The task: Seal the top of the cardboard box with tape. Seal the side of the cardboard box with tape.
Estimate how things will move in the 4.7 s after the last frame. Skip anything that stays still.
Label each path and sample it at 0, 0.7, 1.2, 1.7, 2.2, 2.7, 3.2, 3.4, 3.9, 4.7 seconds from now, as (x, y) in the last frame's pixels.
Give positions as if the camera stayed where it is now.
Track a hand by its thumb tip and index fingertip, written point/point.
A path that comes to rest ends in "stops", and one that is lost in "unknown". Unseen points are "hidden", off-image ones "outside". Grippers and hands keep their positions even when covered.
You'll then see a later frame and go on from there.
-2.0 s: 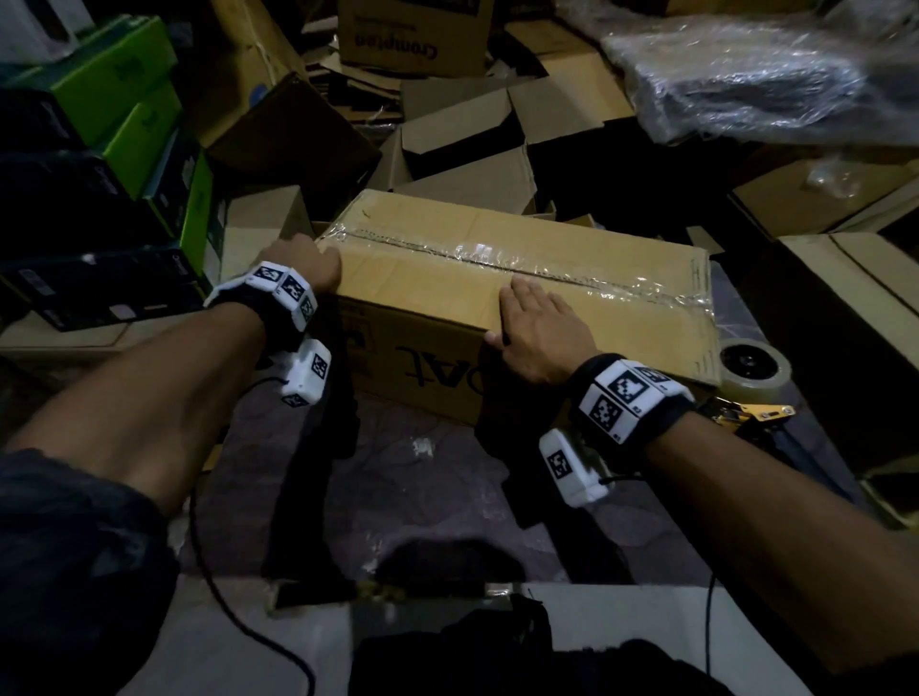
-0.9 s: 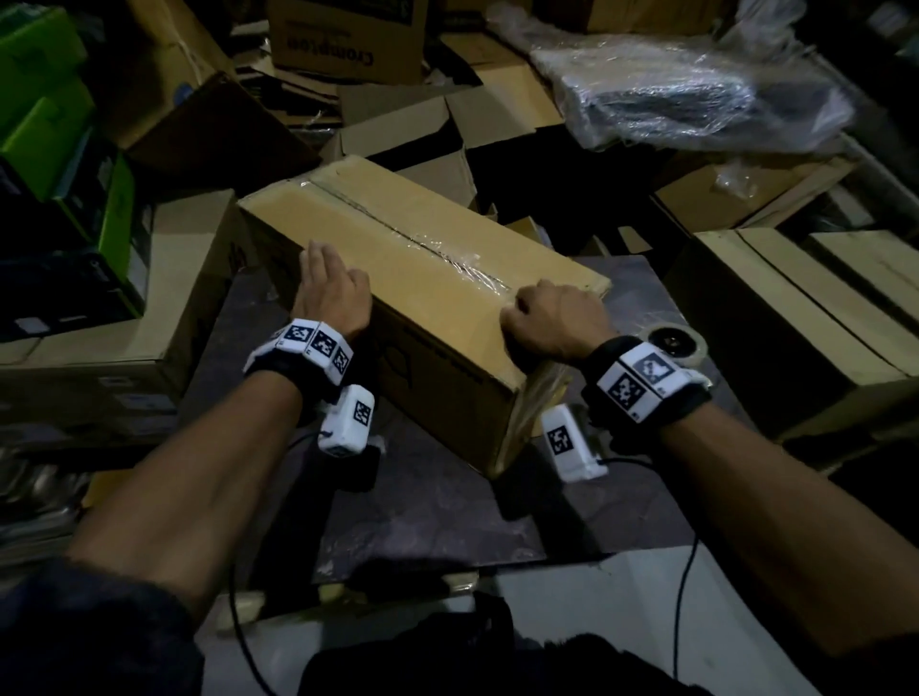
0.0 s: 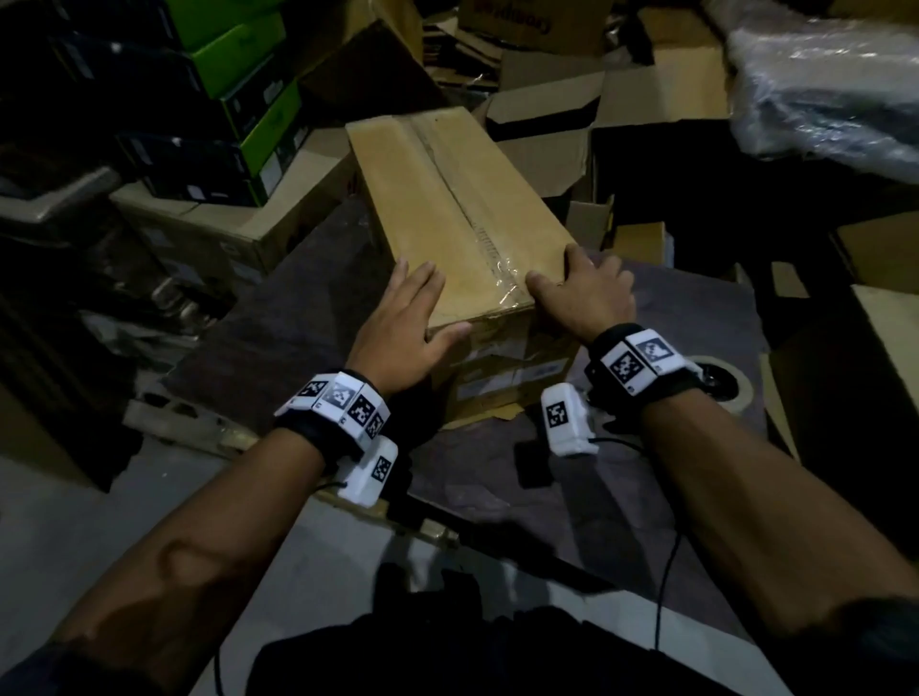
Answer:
yellow tape dispenser with clear tape roll: (711, 390) (711, 390) (688, 408) (704, 366) (707, 317) (689, 319) (675, 323) (687, 320) (626, 264) (514, 224)
left hand: (464, 320)/(438, 268) (529, 347)/(535, 297) (560, 421)/(557, 411) (586, 363)/(590, 405) (614, 322)/(630, 352) (594, 347)/(609, 356) (544, 348)/(551, 356) (500, 329)/(507, 339) (410, 296)/(416, 319) (337, 302)/(341, 321)
right hand: (535, 271)/(573, 251) (693, 421)/(725, 417) (648, 466)/(652, 471) (667, 441)/(669, 436) (668, 409)/(679, 408) (657, 398)/(665, 409) (647, 405)/(655, 410) (660, 401)/(664, 406) (614, 359)/(620, 368) (535, 305)/(547, 310)

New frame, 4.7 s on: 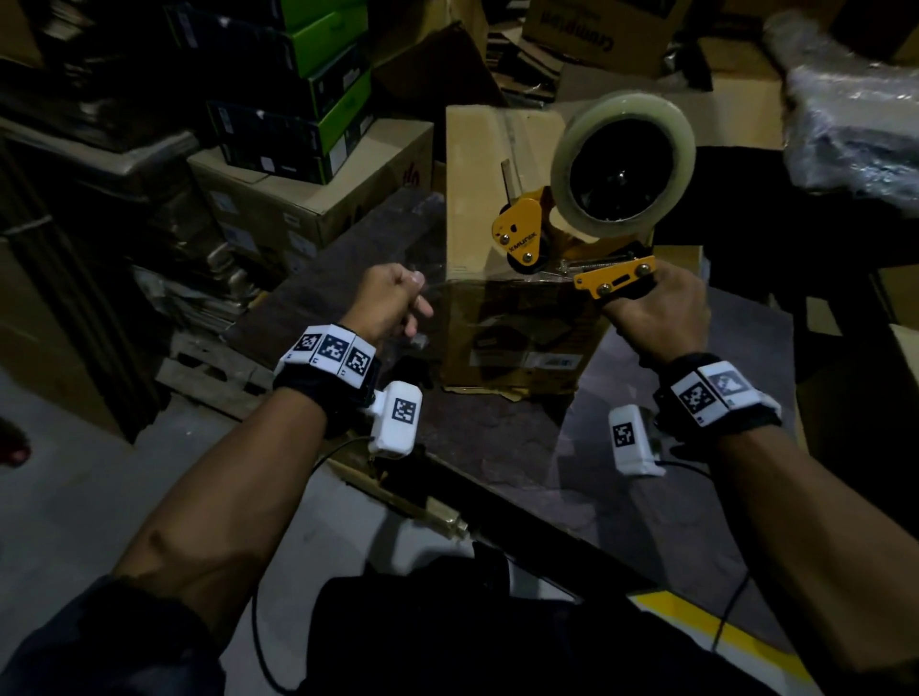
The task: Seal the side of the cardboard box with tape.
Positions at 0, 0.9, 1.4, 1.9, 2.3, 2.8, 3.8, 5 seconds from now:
brown boAt cardboard box: (520, 251) (520, 251) (520, 251) (520, 251) (520, 251) (520, 251) (529, 242) (534, 240)
yellow tape dispenser with clear tape roll: (593, 215) (590, 230) (592, 231) (591, 231) (594, 237) (590, 226) (683, 199) (731, 215)
left hand: (414, 271)/(417, 289) (440, 295)/(439, 304) (457, 292)/(448, 281) (456, 296)/(452, 276) (460, 296)/(447, 248) (465, 301)/(471, 250) (472, 305)/(481, 261) (477, 299)/(482, 257)
right hand: (602, 294)/(616, 298) (598, 303)/(615, 311) (600, 303)/(614, 308) (598, 305)/(616, 313) (599, 307)/(614, 315) (606, 293)/(622, 292) (693, 260)/(717, 262) (735, 271)/(749, 276)

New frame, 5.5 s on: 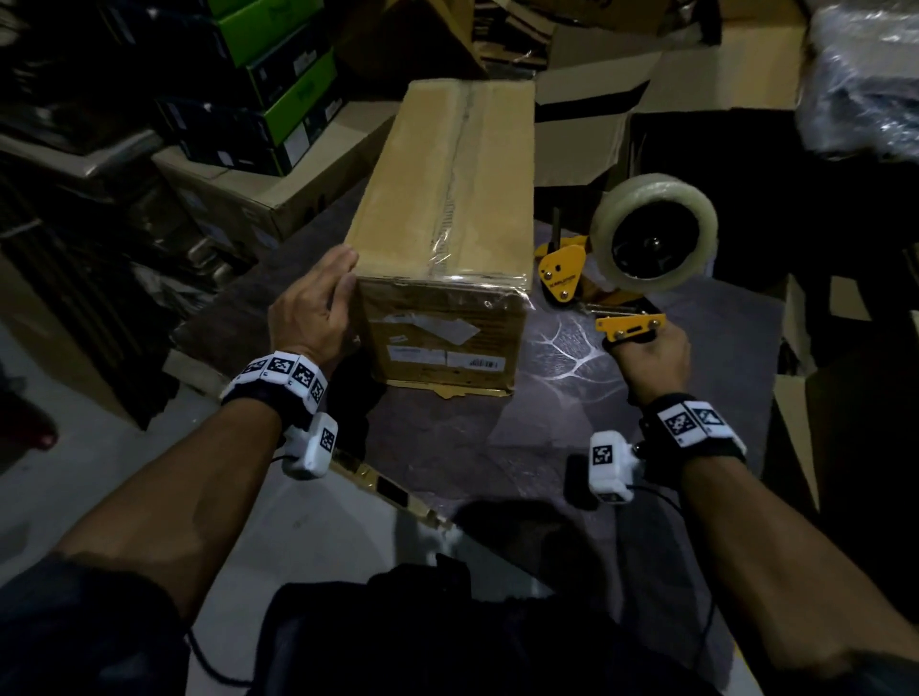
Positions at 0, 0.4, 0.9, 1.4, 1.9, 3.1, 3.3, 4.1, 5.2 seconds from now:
brown boAt cardboard box: (449, 237) (439, 241) (437, 242) (430, 238) (420, 237) stops
yellow tape dispenser with clear tape roll: (627, 265) (602, 294) (604, 296) (597, 292) (576, 303) (598, 291) (594, 291) (588, 289) (588, 346)
left hand: (347, 270)/(352, 250) (342, 272)/(333, 244) (460, 298)/(454, 263) (384, 277)/(355, 232) (386, 251)/(322, 250) (446, 288)/(443, 258) (445, 288)/(441, 258) (445, 290)/(447, 264) (437, 283)/(438, 258)
right hand: (606, 337)/(612, 336) (568, 364)/(575, 363) (571, 366)/(577, 370) (564, 364)/(567, 368) (535, 373)/(541, 377) (557, 372)/(560, 372) (560, 374)/(566, 377) (582, 357)/(601, 381) (610, 410)/(633, 420)

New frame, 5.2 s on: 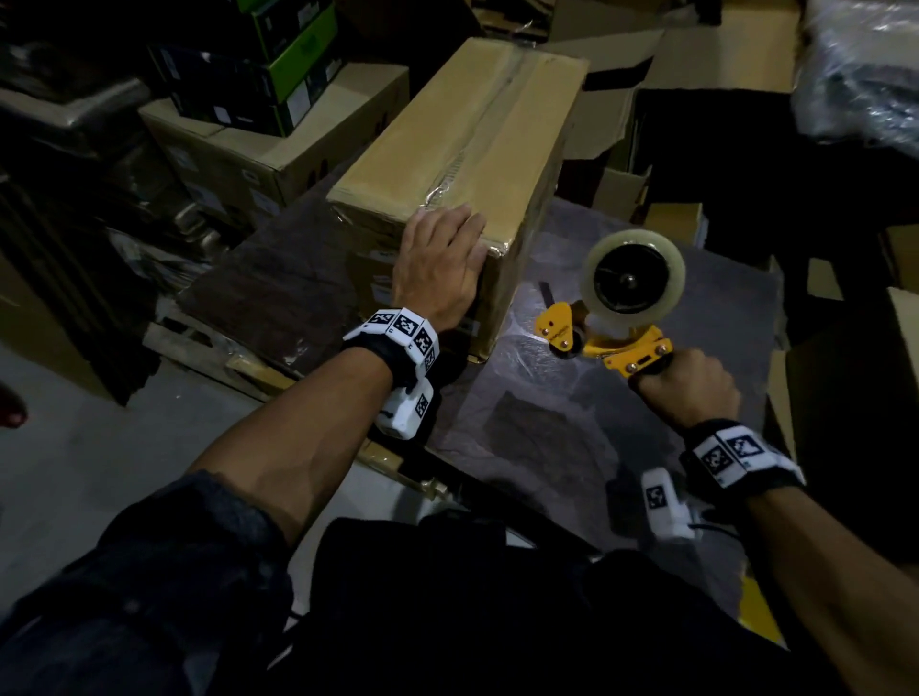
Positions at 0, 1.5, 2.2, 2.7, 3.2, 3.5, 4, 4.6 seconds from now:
brown boAt cardboard box: (459, 194) (460, 189) (452, 188) (441, 192) (429, 188) (429, 188) (432, 195) (424, 195)
yellow tape dispenser with clear tape roll: (615, 309) (629, 361) (644, 380) (645, 371) stops
left hand: (477, 241)/(474, 217) (507, 248)/(498, 201) (460, 245)/(484, 206) (465, 266)/(488, 215) (460, 244)/(474, 204) (440, 242)/(453, 205) (385, 234)/(403, 196) (329, 231)/(343, 181)
right hand: (636, 369)/(656, 379) (607, 423)/(613, 430) (628, 412)/(651, 430) (545, 273)/(568, 251) (485, 247)/(500, 238) (480, 249)/(499, 247) (482, 259)/(487, 233) (476, 246)/(486, 235)

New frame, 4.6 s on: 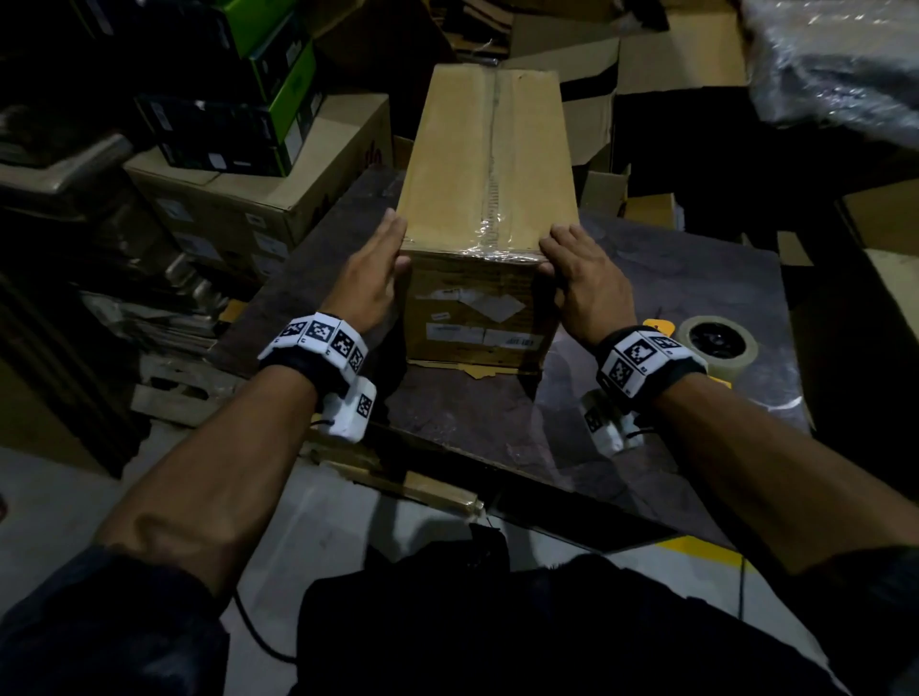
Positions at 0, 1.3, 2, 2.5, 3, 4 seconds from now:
brown boAt cardboard box: (485, 220) (457, 220) (486, 219) (489, 211) (476, 210) (445, 246)
left hand: (389, 267)/(398, 215) (369, 234)/(324, 230) (380, 246)/(347, 250) (370, 242)/(364, 245) (377, 213)/(316, 283) (477, 234)/(406, 270)
right hand: (546, 263)/(547, 250) (439, 326)/(412, 276) (606, 145)/(630, 129) (612, 134)/(654, 121) (608, 156)/(650, 147) (572, 176)/(581, 167)

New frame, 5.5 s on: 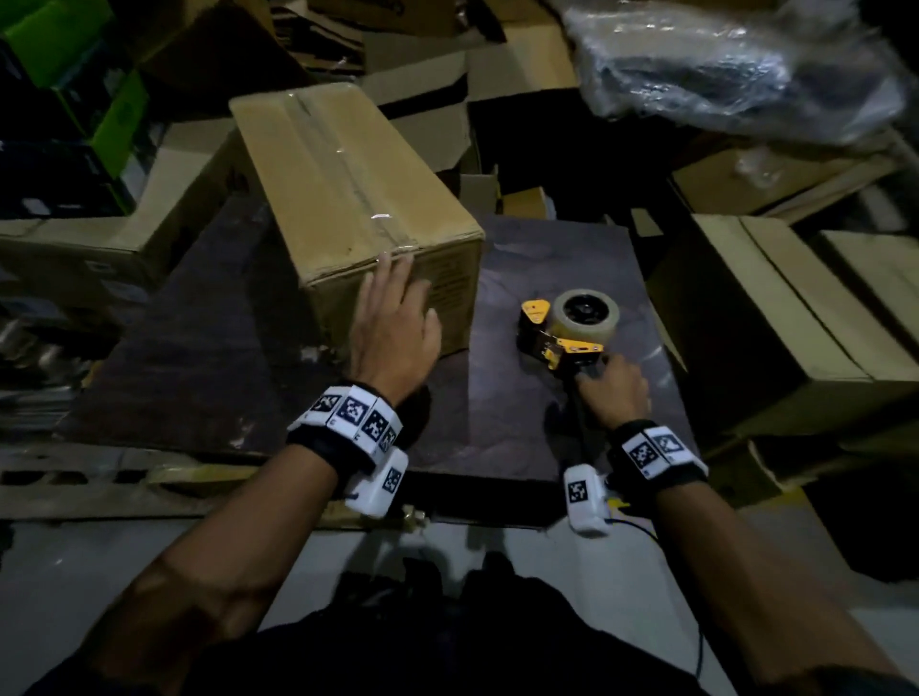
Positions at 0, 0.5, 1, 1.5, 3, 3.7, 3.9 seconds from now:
yellow tape dispenser with clear tape roll: (569, 336) (572, 335) (577, 322) (560, 291) (540, 264) (430, 175) (410, 173)
left hand: (424, 306)/(419, 279) (501, 365)/(497, 363) (494, 322)/(509, 350) (505, 299)/(522, 332) (419, 340)/(425, 349) (271, 271)/(295, 314) (260, 277)/(284, 313)
right hand: (578, 370)/(602, 364) (568, 388)/(582, 389) (579, 384)/(579, 376) (579, 373)/(586, 356) (577, 340)/(578, 334) (477, 238)/(501, 236) (462, 237)/(486, 232)

